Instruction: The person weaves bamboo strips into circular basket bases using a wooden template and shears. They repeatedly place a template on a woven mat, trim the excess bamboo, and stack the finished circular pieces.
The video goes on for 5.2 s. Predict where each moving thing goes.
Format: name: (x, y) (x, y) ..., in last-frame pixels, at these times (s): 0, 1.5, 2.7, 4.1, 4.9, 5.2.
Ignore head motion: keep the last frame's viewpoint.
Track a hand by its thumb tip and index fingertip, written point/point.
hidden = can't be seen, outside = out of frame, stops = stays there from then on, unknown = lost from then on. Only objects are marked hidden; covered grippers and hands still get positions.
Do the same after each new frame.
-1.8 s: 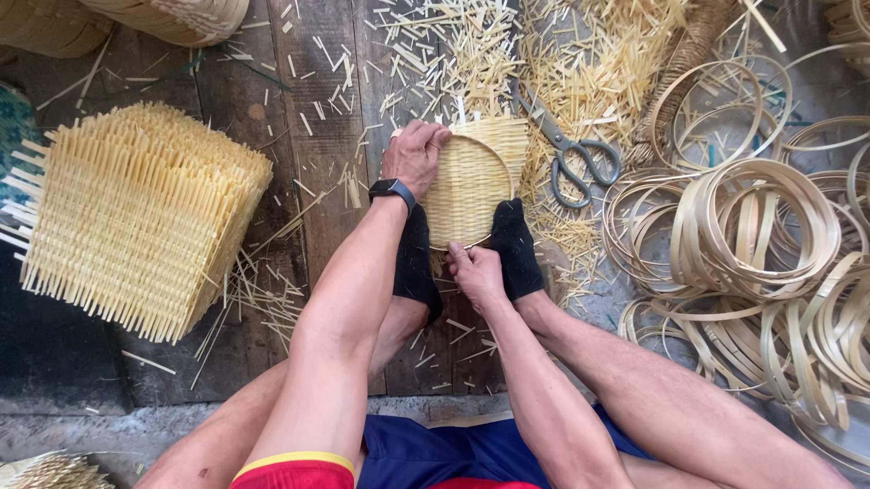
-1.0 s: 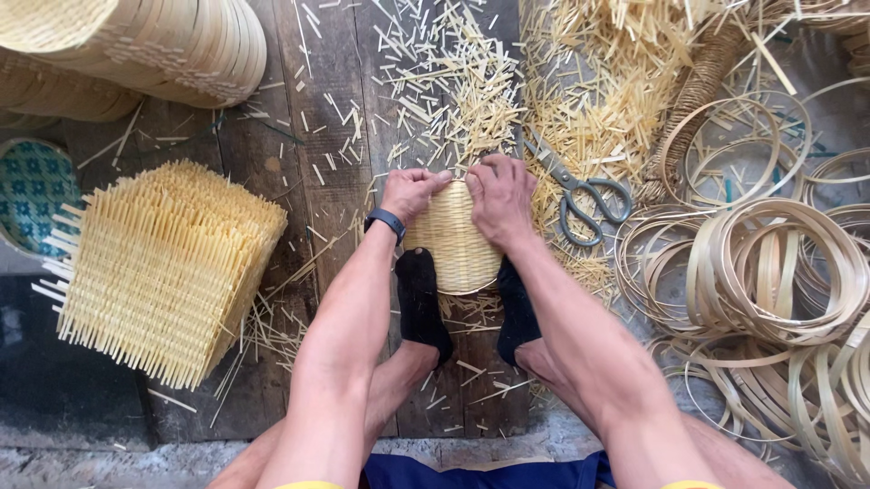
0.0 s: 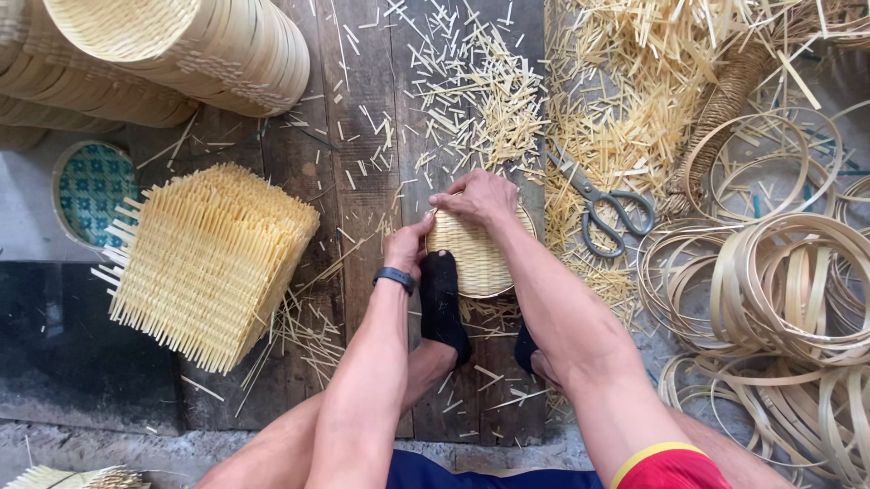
large metal scissors: (594, 197) (595, 232) (556, 233) (570, 225) (562, 234) (555, 227)
round wooden template: hidden (470, 235) (484, 245) (486, 246) (482, 256) (483, 257)
woven bamboo mat piece: (476, 247) (470, 231) (486, 241) (483, 245) (477, 255) (478, 255)
left hand: (428, 216)/(432, 222) (500, 260)/(463, 203) (504, 277)/(480, 217) (486, 286)/(477, 219) (509, 281)/(449, 228) (500, 284)/(461, 223)
right hand: (427, 203)/(447, 198) (581, 260)/(604, 262) (580, 248)/(594, 237) (582, 236)/(605, 225) (584, 236)/(599, 228) (573, 236)/(590, 220)

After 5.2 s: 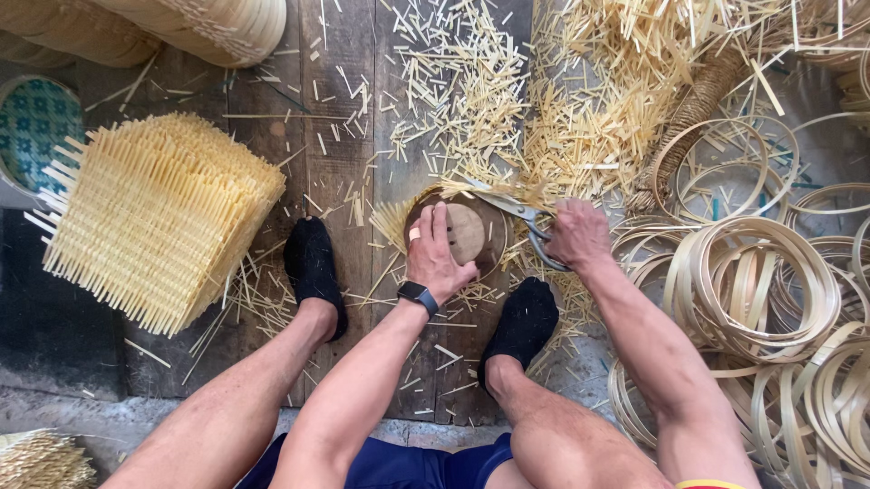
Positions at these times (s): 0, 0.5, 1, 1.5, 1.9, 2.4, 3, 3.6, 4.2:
large metal scissors: (530, 215) (529, 220) (533, 223) (527, 215) (525, 218) (580, 177) (597, 168) stops
round wooden template: (455, 236) (450, 240) (451, 241) (450, 236) (455, 240) (454, 242) (462, 253) (460, 251) (466, 240)
woven bamboo mat piece: (450, 234) (446, 236) (450, 236) (451, 232) (455, 240) (454, 242) (462, 250) (460, 249) (465, 242)
left hand: (470, 265)/(436, 200) (453, 275)/(448, 207) (459, 278)/(463, 211) (478, 265)/(445, 202) (468, 277)/(474, 210) (466, 277)/(477, 210) (475, 201)/(470, 196) (414, 237)/(408, 233) (422, 250)/(430, 253)
right hand: (546, 226)/(564, 211) (544, 231)/(560, 221) (543, 236)/(566, 224) (541, 231)/(564, 216) (544, 231)/(573, 223) (562, 212)/(594, 208) (502, 239)/(504, 239) (661, 168)/(671, 158) (515, 265)/(509, 263)

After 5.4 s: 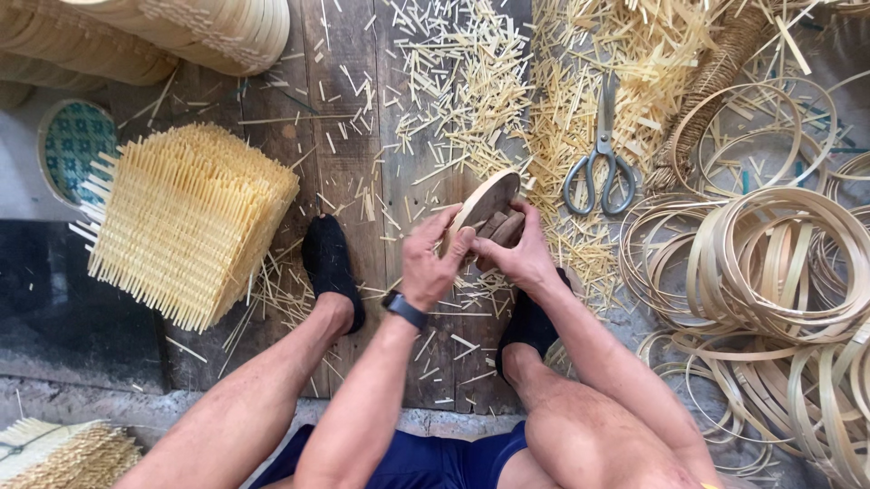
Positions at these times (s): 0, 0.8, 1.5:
round wooden template: (492, 220) (500, 227) (550, 229)
woven bamboo mat piece: (476, 213) (475, 213) (429, 203)
thin bamboo rim hoop: (481, 216) (476, 214) (429, 203)
left hand: (469, 233)/(461, 207) (447, 204)/(455, 193) (456, 249)/(467, 229)
right hand: (475, 245)/(518, 205) (497, 242)/(517, 210) (567, 245)/(560, 207)

